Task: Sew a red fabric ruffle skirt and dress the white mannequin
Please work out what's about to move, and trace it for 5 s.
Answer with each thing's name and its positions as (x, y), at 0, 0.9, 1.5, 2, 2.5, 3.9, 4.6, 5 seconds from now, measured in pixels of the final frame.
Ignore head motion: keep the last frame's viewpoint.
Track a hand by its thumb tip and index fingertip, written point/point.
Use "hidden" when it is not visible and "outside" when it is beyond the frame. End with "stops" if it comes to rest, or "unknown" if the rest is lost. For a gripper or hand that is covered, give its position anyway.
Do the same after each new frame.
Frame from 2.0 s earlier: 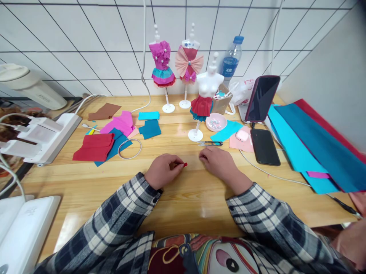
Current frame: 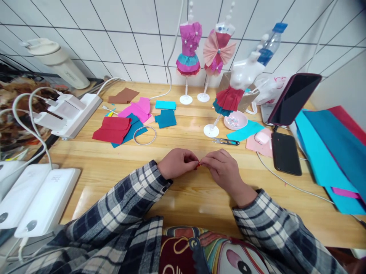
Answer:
small red fabric strip: (198, 164) (200, 160) (200, 159) (201, 162) (202, 161) (201, 161) (198, 151) (210, 141)
left hand: (198, 164)/(198, 166) (200, 162)/(199, 163) (201, 160)/(198, 161) (201, 163)/(200, 164) (201, 163)/(202, 163) (199, 164)/(199, 164) (203, 147)/(204, 155) (224, 140)/(218, 135)
right hand: (206, 162)/(199, 162) (209, 165)/(200, 164) (209, 164)/(206, 161) (206, 165)/(205, 163) (204, 164)/(205, 164) (207, 159)/(212, 153) (208, 144)/(204, 142) (223, 130)/(221, 124)

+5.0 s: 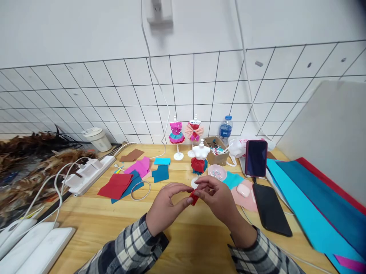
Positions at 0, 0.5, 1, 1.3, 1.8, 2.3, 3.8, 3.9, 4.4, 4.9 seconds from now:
small red fabric strip: (194, 197) (193, 211) (193, 211) (193, 211) (193, 211) (193, 211) hidden hidden hidden hidden
thin white tape roll: (141, 190) (141, 190) (147, 190) (180, 204) (182, 218) (174, 210) (171, 209) (172, 209) (172, 210) (178, 216)
left hand: (195, 199)/(193, 193) (169, 195)/(169, 191) (147, 197)/(145, 198) (172, 212)/(173, 214) (178, 230)/(183, 231) (177, 222)/(181, 223) (178, 222)/(179, 228) (179, 221)/(180, 225) (178, 219)/(183, 219) (176, 219)/(174, 230)
right hand: (193, 191)/(194, 184) (208, 204)/(207, 199) (219, 202)/(215, 199) (188, 205)/(185, 188) (193, 207)/(186, 202) (181, 218)/(181, 209) (182, 215)/(181, 212) (182, 215)/(182, 214) (185, 213)/(182, 214) (181, 219)/(179, 220)

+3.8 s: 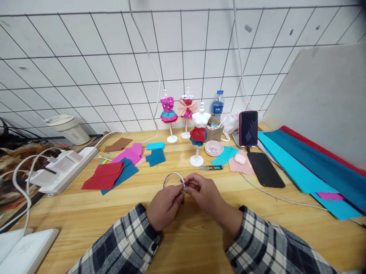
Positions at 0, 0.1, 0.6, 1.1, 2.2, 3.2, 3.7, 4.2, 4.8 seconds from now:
thin white tape roll: (174, 183) (174, 183) (175, 184) (183, 187) (156, 175) stops
left hand: (183, 195)/(184, 201) (183, 194)/(185, 199) (183, 192)/(188, 193) (181, 191)/(180, 203) (182, 193)/(181, 202) (179, 187)/(177, 201) (181, 193)/(184, 195) (179, 192)/(181, 195) (178, 191)/(181, 198)
right hand: (186, 188)/(184, 185) (185, 188)/(186, 187) (189, 185)/(185, 186) (187, 189)/(184, 192) (185, 191)/(184, 192) (185, 190)/(181, 189) (184, 191)/(182, 192) (183, 191)/(178, 194) (184, 191)/(179, 189)

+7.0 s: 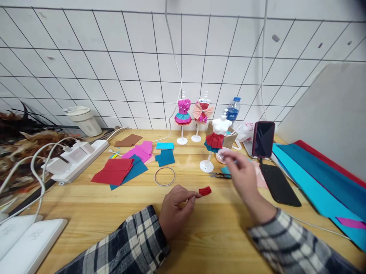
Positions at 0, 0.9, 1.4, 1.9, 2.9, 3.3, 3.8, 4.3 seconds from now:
small red fabric strip: (205, 191) (205, 191) (207, 192) (209, 192) (214, 191) (212, 191) (211, 191) (209, 191)
left hand: (193, 196)/(200, 198) (194, 196)/(198, 201) (201, 205)/(194, 211) (216, 195)/(209, 194) (211, 193)/(217, 187) (213, 196)/(217, 192) (214, 202)/(220, 199) (213, 206)/(214, 201)
right hand: (231, 155)/(226, 152) (200, 197)/(194, 195) (204, 196)/(202, 199) (226, 186)/(222, 185) (220, 192)/(217, 187) (220, 194)/(216, 191) (222, 200)/(220, 201) (226, 188)/(224, 189)

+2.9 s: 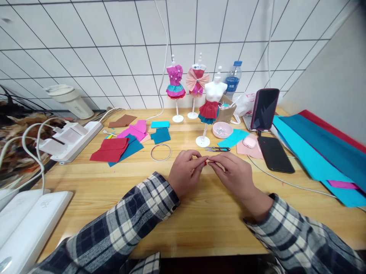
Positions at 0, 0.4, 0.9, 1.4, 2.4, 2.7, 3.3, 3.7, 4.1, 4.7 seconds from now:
thin white tape roll: (161, 152) (161, 152) (161, 152) (161, 152) (161, 152) (161, 152) (167, 150) (179, 158) (178, 163) (176, 164)
left hand: (204, 164)/(209, 159) (205, 167)/(209, 164) (206, 172)/(212, 169) (205, 176)/(207, 172) (217, 187)/(211, 175) (215, 184)/(209, 176) (167, 157)/(167, 158) (184, 170)/(186, 169) (186, 173)/(189, 172) (184, 172)/(185, 173)
right hand: (212, 163)/(209, 159) (212, 166)/(209, 163) (214, 170)/(212, 171) (220, 161)/(218, 162) (219, 162)/(218, 163) (221, 160)/(218, 160) (215, 155)/(212, 151) (189, 169)/(190, 155) (190, 167)/(191, 165) (189, 169)/(190, 168)

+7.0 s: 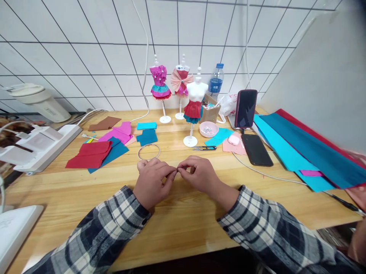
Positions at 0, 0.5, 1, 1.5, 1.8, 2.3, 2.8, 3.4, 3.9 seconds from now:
left hand: (174, 171)/(175, 175) (174, 172)/(175, 175) (171, 170)/(172, 176) (170, 169)/(171, 175) (170, 170)/(172, 175) (169, 172)/(171, 177) (166, 170)/(172, 172) (171, 172)/(175, 175) (177, 178)/(181, 177)
right hand: (179, 170)/(178, 171) (177, 169)/(177, 172) (175, 171)/(174, 172) (175, 168)/(178, 169) (187, 157)/(193, 159) (215, 97)/(217, 92) (200, 145)/(198, 143) (175, 172)/(175, 171) (184, 175)/(181, 174)

